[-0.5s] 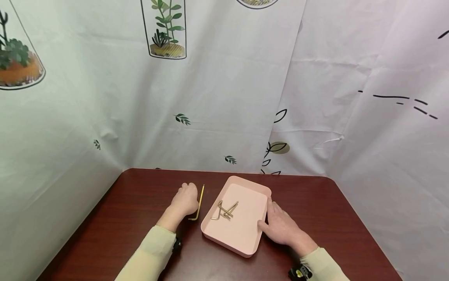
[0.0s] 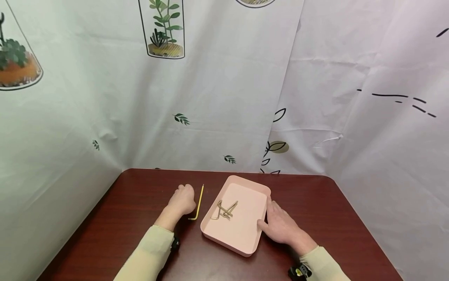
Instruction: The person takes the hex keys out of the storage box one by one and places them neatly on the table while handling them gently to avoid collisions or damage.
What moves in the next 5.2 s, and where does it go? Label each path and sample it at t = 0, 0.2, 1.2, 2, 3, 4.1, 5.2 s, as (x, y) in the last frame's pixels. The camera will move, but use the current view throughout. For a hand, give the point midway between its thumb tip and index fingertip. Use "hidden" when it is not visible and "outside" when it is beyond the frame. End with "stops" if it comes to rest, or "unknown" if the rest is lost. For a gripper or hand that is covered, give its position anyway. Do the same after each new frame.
left hand: (185, 199) (185, 200) (186, 203) (187, 205) (188, 201) (202, 192) (218, 199)

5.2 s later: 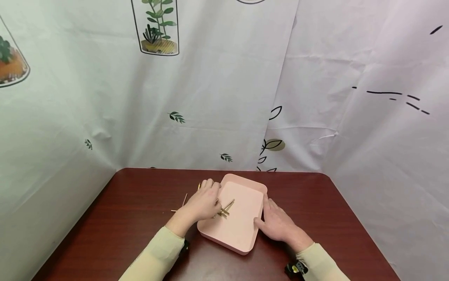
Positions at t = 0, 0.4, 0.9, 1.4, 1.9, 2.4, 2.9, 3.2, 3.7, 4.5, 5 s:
left hand: (215, 197) (219, 204) (221, 212) (221, 212) (221, 214) (225, 213) (225, 214) (225, 214) (225, 215) (226, 213) (223, 209)

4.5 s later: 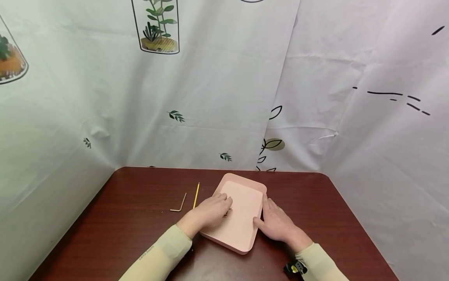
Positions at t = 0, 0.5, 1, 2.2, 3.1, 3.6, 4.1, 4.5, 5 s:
small brass hex key: hidden hidden hidden (217, 195) (208, 192) (201, 190) (193, 188) (188, 187) (181, 188)
left hand: (225, 213) (222, 209) (217, 206) (210, 200) (198, 197) (191, 196) (182, 194) (179, 194) (171, 195)

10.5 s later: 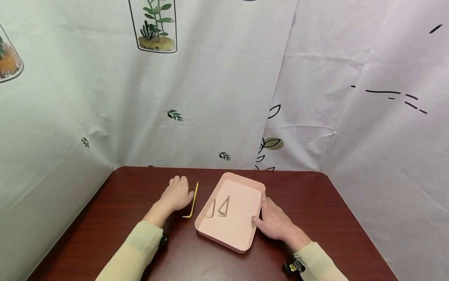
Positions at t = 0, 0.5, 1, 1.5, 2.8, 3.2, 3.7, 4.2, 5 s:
left hand: (184, 191) (193, 190) (200, 191) (206, 195) (220, 201) (220, 207) stops

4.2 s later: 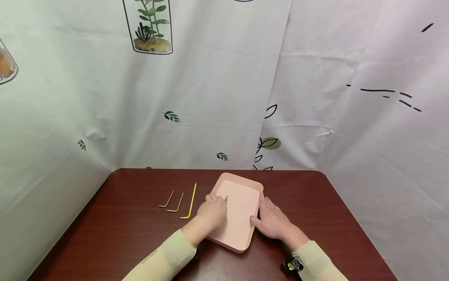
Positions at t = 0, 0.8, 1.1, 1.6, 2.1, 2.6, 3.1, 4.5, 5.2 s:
left hand: (216, 210) (216, 209) (217, 209) (215, 212) (215, 213) (216, 212) (217, 213) (219, 203) (210, 198)

